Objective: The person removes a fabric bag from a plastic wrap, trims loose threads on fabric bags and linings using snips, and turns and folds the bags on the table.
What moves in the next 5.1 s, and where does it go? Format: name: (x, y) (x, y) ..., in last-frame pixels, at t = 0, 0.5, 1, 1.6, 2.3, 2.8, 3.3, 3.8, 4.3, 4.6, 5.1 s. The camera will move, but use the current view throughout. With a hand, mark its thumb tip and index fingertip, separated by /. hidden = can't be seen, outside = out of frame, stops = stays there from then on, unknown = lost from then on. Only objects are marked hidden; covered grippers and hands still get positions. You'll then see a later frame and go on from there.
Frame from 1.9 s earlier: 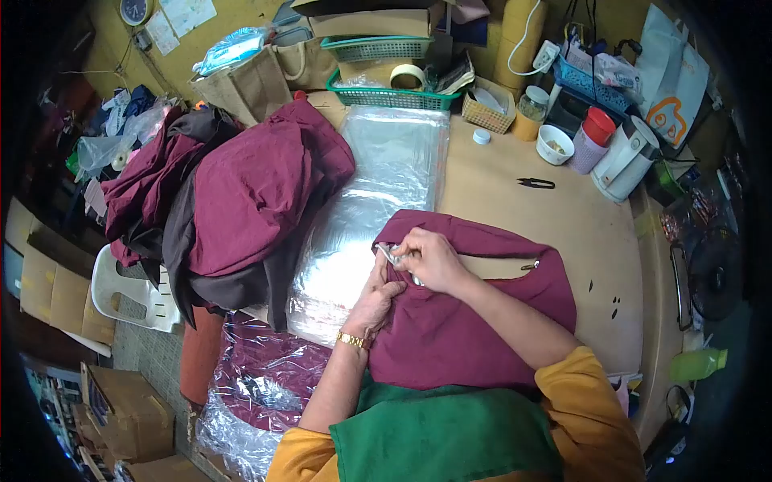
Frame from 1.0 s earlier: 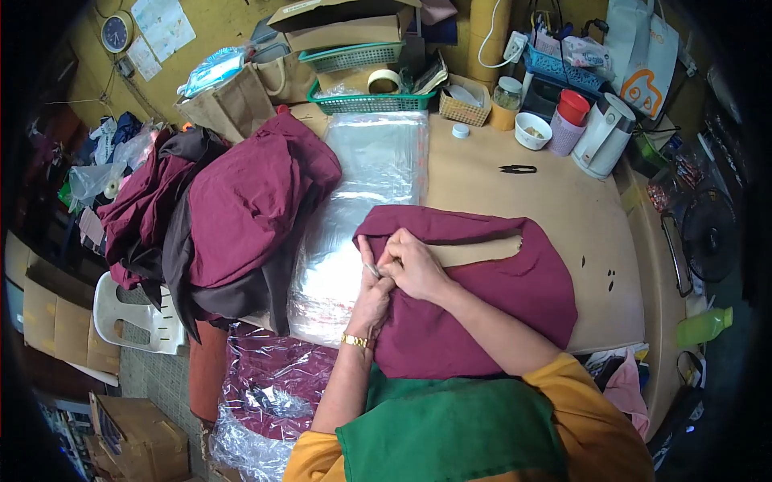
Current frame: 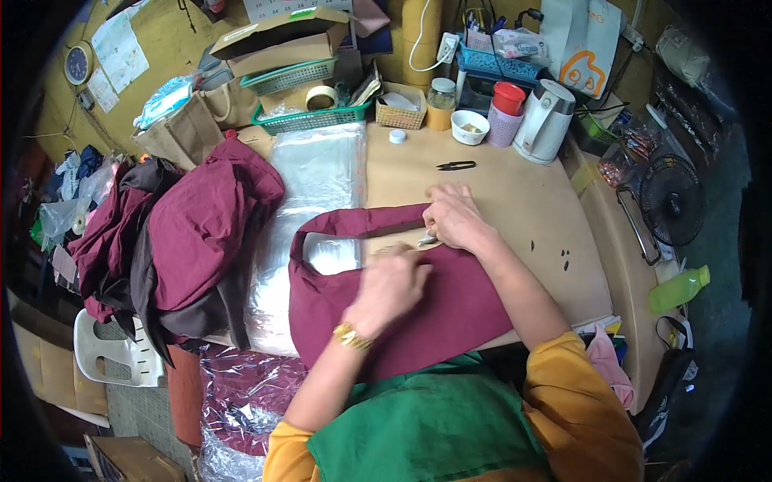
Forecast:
maroon fabric shoulder bag: (416, 316) (390, 317) (389, 311) (399, 317) (412, 272) (416, 278) (414, 276) (430, 271) stops
small white cloth: (428, 236) (434, 214) (433, 223) (428, 156) (395, 134) stops
left hand: (424, 269)/(417, 259) (429, 278)/(436, 246) (433, 278)/(442, 251) (445, 272)/(450, 245) (386, 302)/(379, 263) (334, 333)/(334, 323) (323, 317)/(320, 293) (247, 282)/(242, 283) (313, 290)/(286, 250) (300, 284)/(291, 279) (282, 246)/(278, 259)
right hand: (430, 212)/(434, 208) (431, 200)/(432, 201) (442, 215)/(443, 217) (430, 149)/(435, 150) (448, 234)/(458, 216) (512, 285)/(512, 286) (459, 301)/(457, 258) (283, 300)/(275, 266) (316, 313)/(302, 301) (354, 289)/(350, 275) (324, 322)/(317, 313)

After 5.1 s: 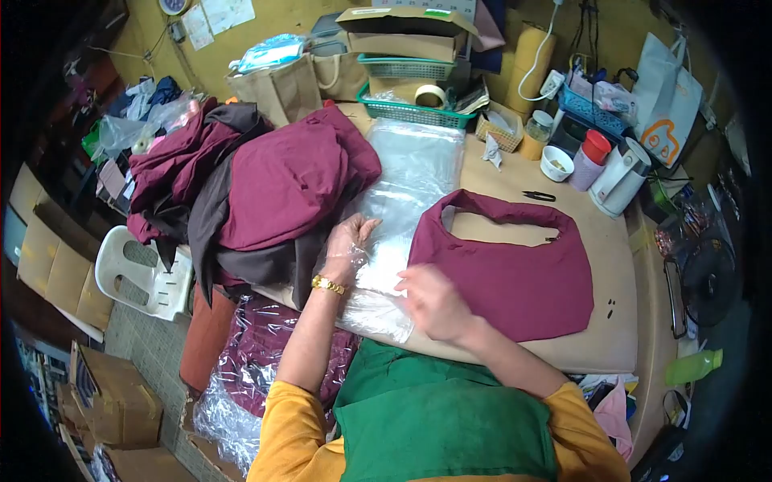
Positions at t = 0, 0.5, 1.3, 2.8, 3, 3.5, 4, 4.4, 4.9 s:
clear plastic bag: hidden (379, 243) (381, 241) (359, 255) (357, 272) (228, 344) (351, 319) (427, 325) (435, 338)
left hand: (373, 221)/(364, 233) (353, 241)/(353, 241) (344, 251)/(339, 235) (326, 274)/(333, 275) (327, 289)/(331, 289) (91, 424)/(90, 419) (472, 350)/(465, 338) (480, 282)/(468, 286) (477, 283)/(473, 285)
right hand: (403, 303)/(400, 292) (345, 289)/(343, 270) (353, 275)/(345, 239) (348, 283)/(338, 271) (351, 279)/(340, 272) (339, 279)/(332, 270) (448, 299)/(444, 301) (509, 285)/(506, 288) (502, 287)/(500, 300)

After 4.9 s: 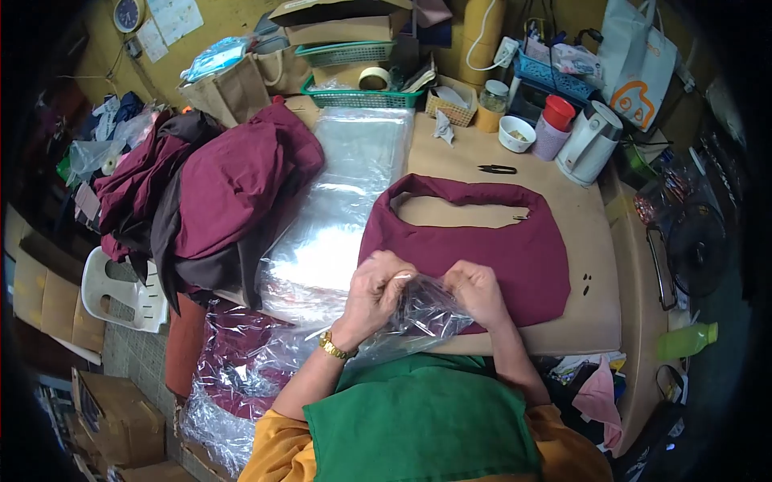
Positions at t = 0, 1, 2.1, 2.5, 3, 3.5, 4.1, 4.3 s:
maroon fabric shoulder bag: (464, 259) (464, 259) (464, 259) (464, 259) (464, 259) (459, 268) (462, 278) (461, 271)
clear plastic bag: (374, 331) (413, 321) (419, 307) (419, 290) (430, 312) (298, 192) (359, 178) (366, 178)
left hand: (411, 271)/(409, 274) (328, 321)/(343, 315) (331, 329)/(338, 323) (329, 311)/(338, 303) (306, 357)/(339, 299) (361, 268)/(322, 213) (452, 274)/(425, 228) (451, 282)/(430, 237)
right hand: (447, 273)/(446, 287) (560, 259)/(555, 264) (559, 239)/(541, 261) (536, 247)/(512, 249) (573, 267)/(554, 290) (489, 300)/(494, 261) (518, 344)/(513, 327) (514, 311)/(509, 301)

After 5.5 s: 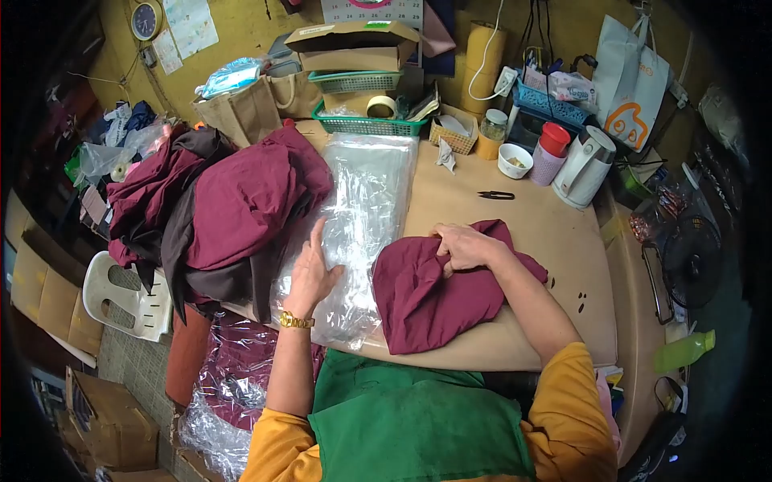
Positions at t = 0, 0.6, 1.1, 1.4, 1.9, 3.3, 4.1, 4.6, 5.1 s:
maroon fabric shoulder bag: (444, 289) (515, 242) (396, 222) (406, 223) (472, 256) (491, 248) (465, 274) (445, 269) (419, 221)
clear plastic bag: (344, 253) (344, 238) (377, 241) (380, 239) (459, 268) (485, 265) (479, 286) (464, 282) (445, 228)
left hand: (336, 264)/(321, 227) (362, 246)/(393, 214) (436, 312)/(472, 285) (333, 291)/(337, 253) (434, 357)/(458, 316) (431, 353)/(446, 319) (399, 260)/(375, 227) (375, 281)/(354, 246) (348, 208)/(323, 176)
right hand: (446, 278)/(446, 263) (544, 263)/(546, 249) (419, 259)/(435, 235) (446, 221)/(452, 223) (401, 280)/(404, 241) (392, 258)/(397, 227) (446, 249)/(460, 222) (488, 307)/(481, 273) (557, 184)/(542, 183)

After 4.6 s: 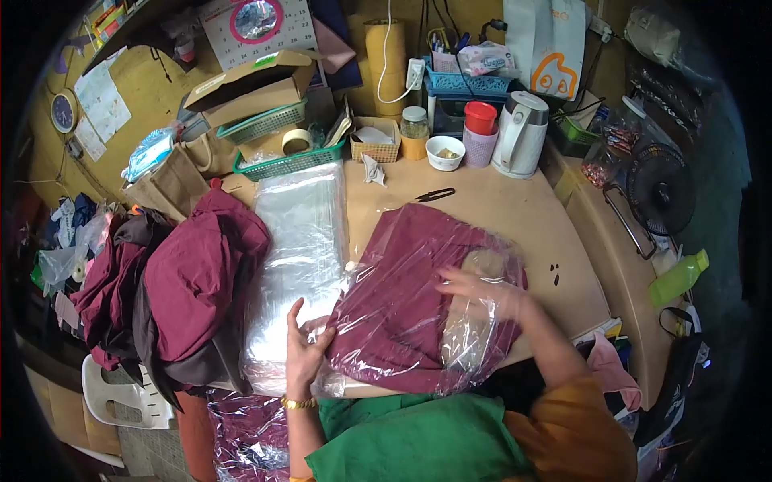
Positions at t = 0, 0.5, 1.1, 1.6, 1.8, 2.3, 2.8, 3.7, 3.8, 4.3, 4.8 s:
maroon fabric shoulder bag: (398, 295) (347, 266) (322, 309) (319, 286) (313, 305) (323, 303) (313, 304) (335, 306) (327, 306) (309, 315) (309, 315)
clear plastic bag: (422, 301) (378, 265) (358, 302) (364, 233) (377, 265) (372, 295) (379, 296) (391, 295) (388, 295) (378, 310) (376, 303)
left hand: (333, 328)/(302, 299) (277, 272)/(246, 244) (308, 385)/(262, 364) (310, 375)/(313, 356) (292, 375)/(253, 358) (295, 360)/(261, 343) (263, 372)/(222, 349) (327, 251)/(302, 230) (344, 271)/(318, 244) (361, 271)/(367, 265) (276, 259)/(259, 264)
right hand: (455, 318)/(438, 286) (488, 177)/(471, 180) (463, 257)/(453, 248) (374, 52)/(375, 55) (515, 118)/(514, 127) (413, 222)/(399, 192) (489, 262)/(489, 244) (507, 257)/(508, 255) (511, 252)/(512, 251) (445, 269)/(445, 260) (511, 274)/(511, 266)

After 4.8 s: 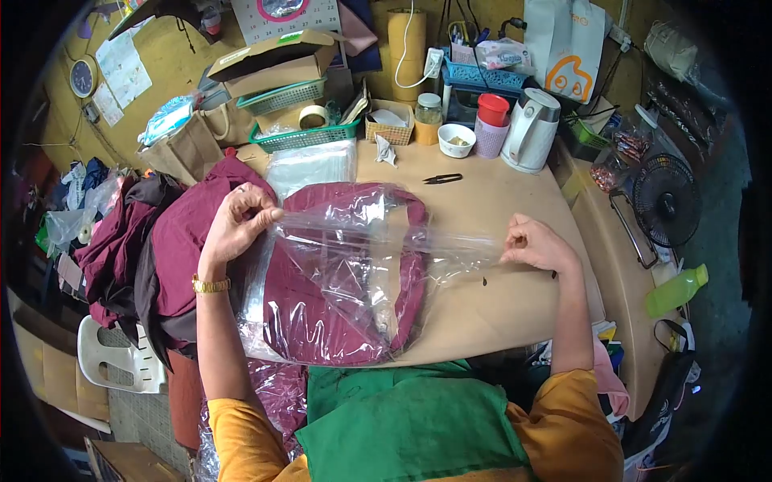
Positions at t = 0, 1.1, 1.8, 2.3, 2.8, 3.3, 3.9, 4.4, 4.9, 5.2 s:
clear plastic bag: (374, 268) (343, 266) (350, 273) stops
left hand: (284, 215)/(267, 220) (276, 202)/(264, 192) (394, 252)/(389, 223) (387, 266)/(369, 232) (382, 290)/(391, 279) (387, 279)/(383, 278) (398, 290)/(398, 287) (386, 287)/(381, 286) (401, 284)/(402, 273) (391, 280)/(394, 266)
right hand: (508, 257)/(509, 249) (545, 206)/(543, 210) (395, 253)/(400, 230) (409, 227)/(414, 230) (393, 236)/(396, 228) (393, 243)/(378, 248) (421, 223)/(436, 214) (392, 285)/(389, 279) (409, 255)/(398, 262) (413, 284)/(409, 277)

